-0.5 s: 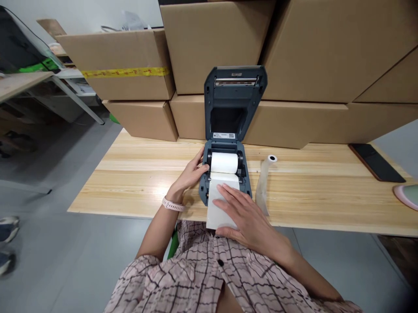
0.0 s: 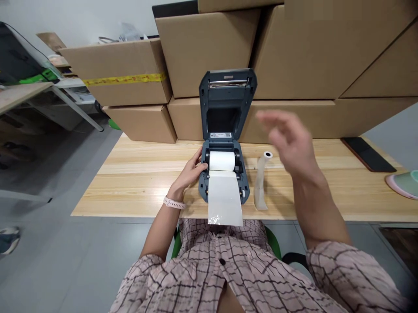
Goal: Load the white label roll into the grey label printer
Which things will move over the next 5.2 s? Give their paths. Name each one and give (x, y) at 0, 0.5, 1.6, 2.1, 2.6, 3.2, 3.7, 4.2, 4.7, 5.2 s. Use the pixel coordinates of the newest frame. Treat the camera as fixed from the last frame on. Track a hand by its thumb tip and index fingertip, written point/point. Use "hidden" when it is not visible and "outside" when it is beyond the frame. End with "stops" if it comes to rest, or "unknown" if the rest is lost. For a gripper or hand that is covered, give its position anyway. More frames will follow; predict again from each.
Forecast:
grey label printer: (223, 139) (228, 163) (225, 167) (226, 166) (224, 164) (225, 166) (230, 161) (224, 141) stops
wide white label roll: (222, 161) (222, 161) (222, 161) (222, 161) (222, 161) (222, 161) (222, 161) (222, 161) (222, 159) (258, 140)
left hand: (210, 164)/(206, 144) (182, 150)/(184, 138) (212, 208)/(208, 228) (207, 207)/(208, 227) (187, 193)/(195, 195) (202, 196)/(198, 175) (195, 161)/(196, 141) (207, 165)/(203, 147) (206, 168)/(209, 155) (205, 167)/(209, 153)
right hand: (268, 129)/(262, 111) (288, 128)/(250, 129) (242, 186)/(231, 185) (233, 189)/(230, 172) (227, 186)/(229, 171) (246, 197)/(255, 172) (250, 161)/(254, 126) (242, 80)/(251, 53) (220, 166)/(208, 144) (260, 158)/(242, 113)

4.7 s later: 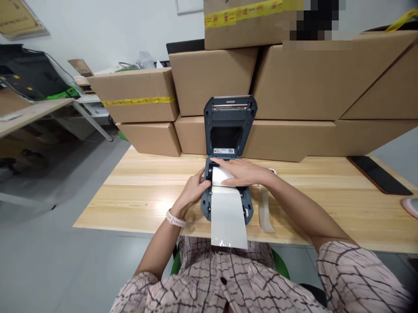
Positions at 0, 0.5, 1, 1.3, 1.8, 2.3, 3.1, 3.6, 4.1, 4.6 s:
grey label printer: (227, 158) (226, 158) (227, 158) (227, 158) (227, 157) (228, 156) (227, 156) (228, 156) (228, 157) (228, 185)
wide white label roll: (225, 176) (260, 161) (258, 157) (254, 160) stops
small narrow white label roll: (272, 172) (272, 172) (272, 172) (272, 172) (273, 179) (223, 183) stops
right hand: (223, 182)/(211, 160) (263, 178)/(244, 133) (254, 162)/(256, 138) (256, 163)/(254, 147) (273, 188)/(258, 178) (221, 184)/(216, 178) (245, 228)/(219, 209) (229, 233)/(215, 210) (266, 89)/(260, 80) (247, 194)/(234, 181)

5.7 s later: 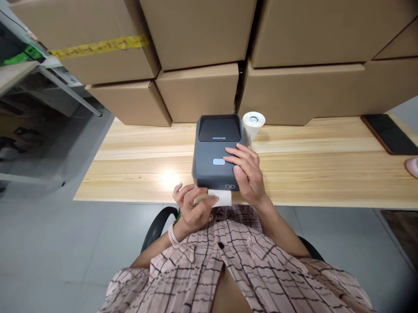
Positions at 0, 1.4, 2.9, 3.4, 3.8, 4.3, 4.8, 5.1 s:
grey label printer: (219, 153) (220, 123) stops
wide white label roll: (253, 124) (253, 124) (253, 124) (249, 124) (227, 130) (219, 146) stops
small narrow white label roll: (217, 151) (217, 151) (273, 145) stops
left hand: (207, 196)/(216, 199) (211, 148)/(203, 129) (203, 149)/(193, 126) (202, 149)/(193, 126) (203, 149)/(194, 126) stops
right hand: (236, 167)/(223, 160) (218, 103)/(211, 94) (272, 151)/(265, 141) (248, 135)/(244, 118) (230, 145)/(222, 124) (210, 157)/(209, 141) (219, 201)/(209, 178) (219, 210)/(209, 176)

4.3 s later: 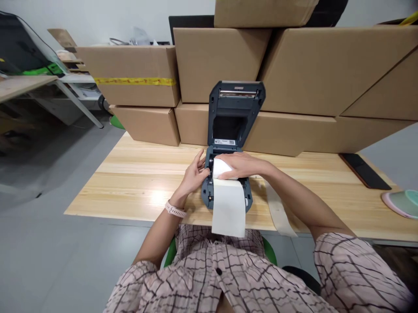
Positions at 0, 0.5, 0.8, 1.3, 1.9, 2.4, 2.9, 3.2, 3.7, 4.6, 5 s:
grey label printer: (229, 149) (227, 147) (227, 147) (227, 146) (228, 147) (228, 146) (228, 148) (229, 158) (233, 174) stops
left hand: (210, 171)/(203, 148) (212, 170)/(205, 149) (212, 169)/(205, 150) (213, 169)/(207, 151) (213, 169)/(207, 152) (213, 169)/(208, 152) (205, 159)/(204, 153) (195, 154)/(197, 150) (227, 162)/(221, 132) (204, 204)/(202, 222) (224, 224)/(211, 243)
right hand: (218, 178)/(216, 163) (228, 222)/(217, 198) (228, 232)/(217, 197) (228, 237)/(216, 198) (219, 233)/(213, 195) (220, 234)/(213, 197) (281, 80)/(262, 78) (301, 103)/(253, 112) (229, 166)/(219, 163) (227, 171)/(217, 169) (237, 176)/(226, 174)

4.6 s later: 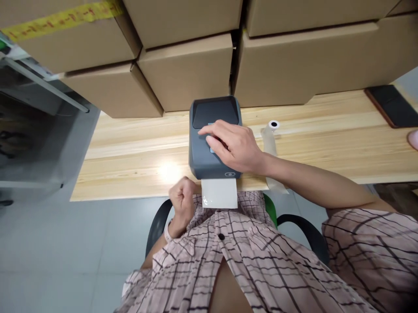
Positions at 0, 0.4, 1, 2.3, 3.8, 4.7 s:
grey label printer: (216, 138) (215, 140) (214, 137) (216, 126) (215, 110) (215, 107)
wide white label roll: (215, 132) (215, 132) (215, 132) (215, 132) (277, 79) (248, 106)
left hand: (190, 178)/(193, 194) (213, 193)/(204, 211) (190, 172)/(185, 152) (161, 124)/(178, 103) (196, 142)/(199, 119) (196, 141)/(194, 118)
right hand: (210, 137)/(199, 136) (220, 140)/(208, 140) (215, 163)/(205, 154) (245, 109)/(246, 31) (268, 93)/(275, 29) (274, 137)/(263, 131)

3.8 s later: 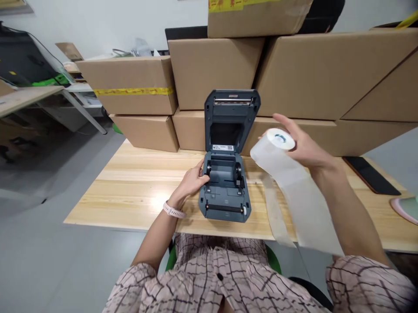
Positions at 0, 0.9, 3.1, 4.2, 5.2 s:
grey label printer: (225, 156) (226, 153) (228, 156) (229, 184) (237, 183)
wide white label roll: (276, 146) (255, 157) stops
small narrow white label roll: hidden (275, 178) (232, 192) stops
left hand: (206, 179)/(211, 159) (207, 178)/(206, 158) (203, 161)/(206, 159) (219, 227)/(214, 242) (192, 175)/(195, 178)
right hand: (269, 154)/(272, 116) (275, 186)/(265, 180) (267, 97)/(242, 95) (244, 201)/(232, 191) (265, 217)/(256, 168)

